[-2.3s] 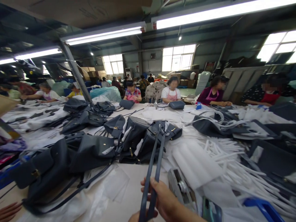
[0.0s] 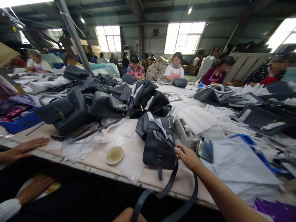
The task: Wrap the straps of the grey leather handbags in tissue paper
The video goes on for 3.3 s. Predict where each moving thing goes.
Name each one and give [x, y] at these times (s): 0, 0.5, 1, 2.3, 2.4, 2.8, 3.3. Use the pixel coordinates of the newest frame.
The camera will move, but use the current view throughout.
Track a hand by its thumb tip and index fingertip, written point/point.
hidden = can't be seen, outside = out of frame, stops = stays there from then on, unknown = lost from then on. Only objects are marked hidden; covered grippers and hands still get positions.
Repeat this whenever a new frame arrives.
grey leather handbag with long straps: [158, 143] [161, 156] [163, 159] [164, 163] [163, 162] [160, 160] [158, 158]
right hand: [175, 148]/[175, 147] [172, 208]/[169, 207] [172, 215]/[172, 219] outside outside [167, 221]/[159, 210] [160, 208]/[155, 201]

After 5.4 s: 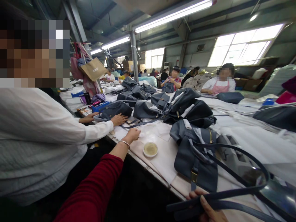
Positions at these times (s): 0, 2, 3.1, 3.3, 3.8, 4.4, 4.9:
grey leather handbag with long straps: [196, 157] [197, 161] [204, 168] [205, 169] [209, 173] [205, 168] [204, 167]
white tissue paper strip: [160, 151] [160, 151] [163, 166] [164, 169] [164, 181] [137, 178] [169, 186]
right hand: [201, 195]/[196, 192] [200, 201]/[195, 194] outside outside outside outside outside

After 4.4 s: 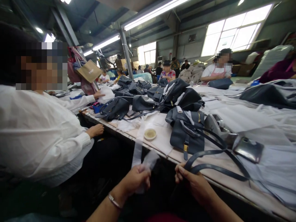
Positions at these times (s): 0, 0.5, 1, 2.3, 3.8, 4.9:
white tissue paper strip: [140, 154] [165, 156] [159, 187] [163, 172] [172, 182] [174, 180]
left hand: [153, 177]/[152, 183] [169, 171]/[173, 170] unknown
right hand: [180, 167]/[176, 171] [169, 176]/[170, 183] [169, 173]/[173, 180] [192, 163]/[190, 174] [182, 164]/[182, 168] [185, 169]/[189, 176]

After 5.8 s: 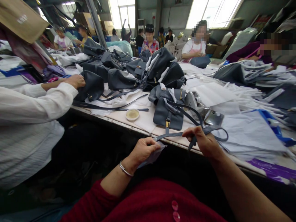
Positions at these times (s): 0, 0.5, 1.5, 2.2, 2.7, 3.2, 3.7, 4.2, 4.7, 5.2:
white tissue paper strip: [154, 155] [156, 158] [155, 159] [155, 159] [154, 159] [154, 157] [156, 157] [157, 154] [157, 163] [161, 150]
left hand: [161, 145]/[158, 149] [164, 151]/[160, 154] [164, 152]/[160, 155] [164, 150]/[162, 154] [164, 149]/[163, 154] [163, 148]/[164, 151] [164, 149]/[164, 154] [161, 149]/[161, 153] [159, 150]/[158, 140] [160, 145]/[163, 145]
right hand: [196, 127]/[183, 135] [194, 125]/[186, 128] [188, 127]/[183, 132] [189, 128]/[183, 133] [190, 126]/[184, 130] [180, 130]/[175, 133] [172, 138]/[162, 137] [177, 143]/[171, 140] [173, 128]/[170, 130] [167, 133]/[161, 135]

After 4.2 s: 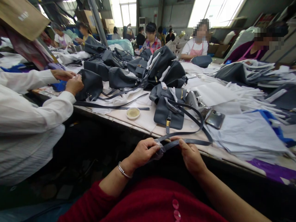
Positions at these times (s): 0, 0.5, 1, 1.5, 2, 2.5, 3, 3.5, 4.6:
grey leather handbag with long straps: [168, 109] [169, 109] [169, 109] [169, 108] [170, 107] [171, 108] [171, 106] [173, 105] [171, 102]
white tissue paper strip: [158, 152] [158, 162] [161, 148] [155, 162] [154, 159] [160, 150] [160, 150] [160, 146] [165, 128]
left hand: [161, 147]/[162, 151] [160, 149]/[159, 139] [160, 143]/[164, 143] [157, 147]/[159, 151] [158, 145]/[159, 148] [160, 143]/[162, 145] [163, 135]/[165, 139] [162, 139]/[162, 143] [169, 113]/[167, 117]
right hand: [177, 141]/[171, 139] [174, 127]/[170, 129] [168, 132]/[162, 134] [188, 121]/[181, 122] [178, 130]/[167, 128] [168, 133]/[160, 135] [172, 121]/[163, 118] [176, 115]/[171, 119] [172, 118]/[172, 116]

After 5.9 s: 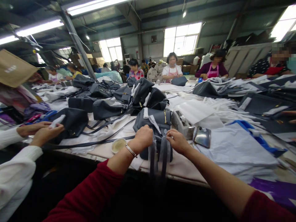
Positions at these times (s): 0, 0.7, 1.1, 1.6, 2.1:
grey leather handbag with long straps: [155, 132] [155, 130] [154, 131] [155, 134] [160, 154]
white tissue paper strip: [159, 154] [157, 140] [155, 138] [157, 135] [169, 155]
left hand: [150, 136]/[151, 137] [153, 119]/[153, 119] [156, 148]/[148, 141] [158, 146]/[157, 142] [168, 119]/[158, 122]
right hand: [168, 137]/[167, 140] [161, 122]/[159, 123] [160, 123]/[158, 123] [164, 136]/[165, 130] [185, 168]/[183, 160]

